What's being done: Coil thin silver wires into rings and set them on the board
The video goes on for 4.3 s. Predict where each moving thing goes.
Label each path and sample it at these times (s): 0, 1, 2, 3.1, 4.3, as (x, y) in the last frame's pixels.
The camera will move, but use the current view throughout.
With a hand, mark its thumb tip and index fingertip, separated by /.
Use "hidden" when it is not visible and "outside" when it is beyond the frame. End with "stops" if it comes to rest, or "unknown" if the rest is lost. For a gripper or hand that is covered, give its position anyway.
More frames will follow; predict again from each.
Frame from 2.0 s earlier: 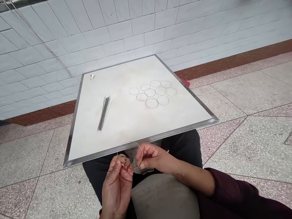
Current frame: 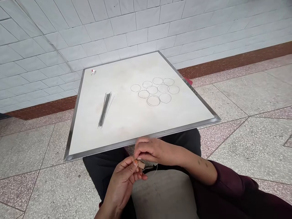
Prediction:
right hand: (139, 158)/(135, 161) (141, 162)/(140, 165) (142, 157)/(141, 161) (140, 154)/(141, 158) (140, 154)/(141, 156)

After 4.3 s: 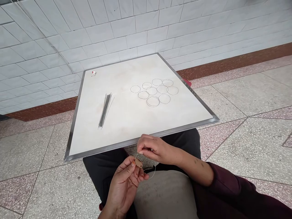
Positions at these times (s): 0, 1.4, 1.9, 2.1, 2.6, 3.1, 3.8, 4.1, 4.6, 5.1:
thin silver wire loop: (145, 165) (145, 164) (145, 164) (145, 165) (147, 167) (145, 167) (144, 167) (144, 167) (146, 169) (148, 171)
left hand: (137, 162)/(136, 164) (140, 162)/(143, 170) (139, 162)/(143, 169) (139, 161)/(142, 168) (138, 163)/(139, 167) (139, 163)/(138, 171) (138, 163)/(137, 171) (138, 163)/(137, 171) (139, 164)/(140, 171) (140, 165)/(142, 172)
right hand: (140, 153)/(140, 155) (140, 160)/(142, 160) (141, 160)/(141, 160) (141, 160)/(141, 160) (140, 160)/(137, 162) (139, 159)/(137, 163) (140, 157)/(137, 164) (138, 162)/(135, 163) (141, 160)/(138, 165) (141, 165)/(138, 166)

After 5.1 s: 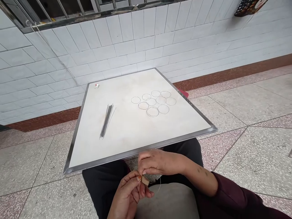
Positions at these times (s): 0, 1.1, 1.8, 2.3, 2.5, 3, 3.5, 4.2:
thin silver wire loop: (151, 181) (130, 156) (127, 156) (134, 161) (135, 160) (136, 160) (138, 161) (141, 164)
left hand: (142, 175)/(145, 183) (126, 168)/(128, 168) (122, 165)/(124, 166) (126, 167)/(126, 168) (128, 168)/(129, 169) (130, 168)/(130, 168) (132, 168)/(132, 168) (133, 169)/(135, 170)
right hand: (143, 175)/(140, 177) (138, 163)/(138, 165) (136, 166)/(136, 164) (134, 191)/(135, 137) (135, 193)/(137, 136) (134, 188)/(137, 138) (137, 190)/(141, 137) (143, 196)/(142, 143)

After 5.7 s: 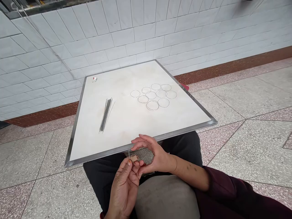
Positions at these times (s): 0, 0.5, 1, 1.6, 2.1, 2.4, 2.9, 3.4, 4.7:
thin silver wire loop: (141, 157) (139, 157) (139, 158) (137, 157) (131, 156) (132, 156) (133, 156) (142, 162) (149, 168)
left hand: (132, 160)/(131, 159) (131, 161)/(132, 161) (131, 162)/(131, 164) (130, 161)/(128, 162) (126, 161)/(122, 163) (125, 162)/(122, 162) (127, 161)/(124, 163) (134, 164)/(133, 166) (141, 165)/(143, 169)
right hand: (140, 182)/(139, 137) (143, 189)/(139, 137) (139, 188)/(140, 134) (143, 190)/(141, 133) (144, 148)/(142, 152) (142, 149)/(144, 155) (144, 152)/(144, 155) (144, 147)/(141, 151) (141, 159)/(139, 165)

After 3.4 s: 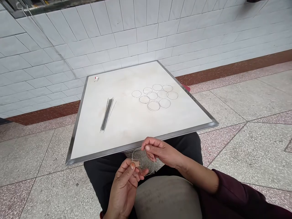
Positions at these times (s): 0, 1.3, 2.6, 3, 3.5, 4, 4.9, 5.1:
thin silver wire loop: (143, 162) (150, 168) (145, 165) (146, 167) (147, 168) (147, 168) (142, 164) (142, 164)
left hand: (135, 164)/(134, 166) (143, 165)/(144, 169) (138, 162)/(137, 156) (138, 162)/(137, 162) (138, 161)/(137, 154) (138, 162)/(137, 154) (132, 161)/(131, 150) (133, 160)/(130, 150)
right hand: (145, 147)/(142, 151) (142, 159)/(140, 165) (143, 159)/(142, 161) (142, 161)/(140, 163) (142, 165)/(141, 167) (141, 161)/(142, 164) (146, 151)/(144, 154) (145, 150)/(142, 153)

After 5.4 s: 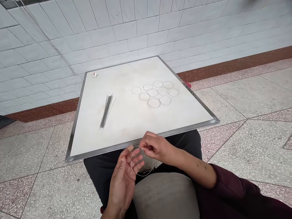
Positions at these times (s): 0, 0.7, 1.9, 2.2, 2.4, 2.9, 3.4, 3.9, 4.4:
thin silver wire loop: (142, 162) (139, 170) (141, 173) (147, 172) (146, 171) (146, 165) (147, 166) (150, 167) (150, 168)
left hand: (124, 154)/(131, 147) (123, 150)/(140, 142) (125, 152)/(141, 144) (129, 152)/(143, 147) (130, 152)/(144, 148) (136, 159)/(142, 163) (140, 162)/(145, 171) (142, 164)/(147, 172) (143, 164)/(148, 175)
right hand: (144, 148)/(142, 150) (136, 157)/(132, 159) (140, 161)/(134, 160) (139, 159)/(135, 158) (138, 159)/(136, 159) (139, 159)/(138, 159) (140, 160)/(141, 161) (142, 161)/(144, 164) (143, 165)/(144, 166)

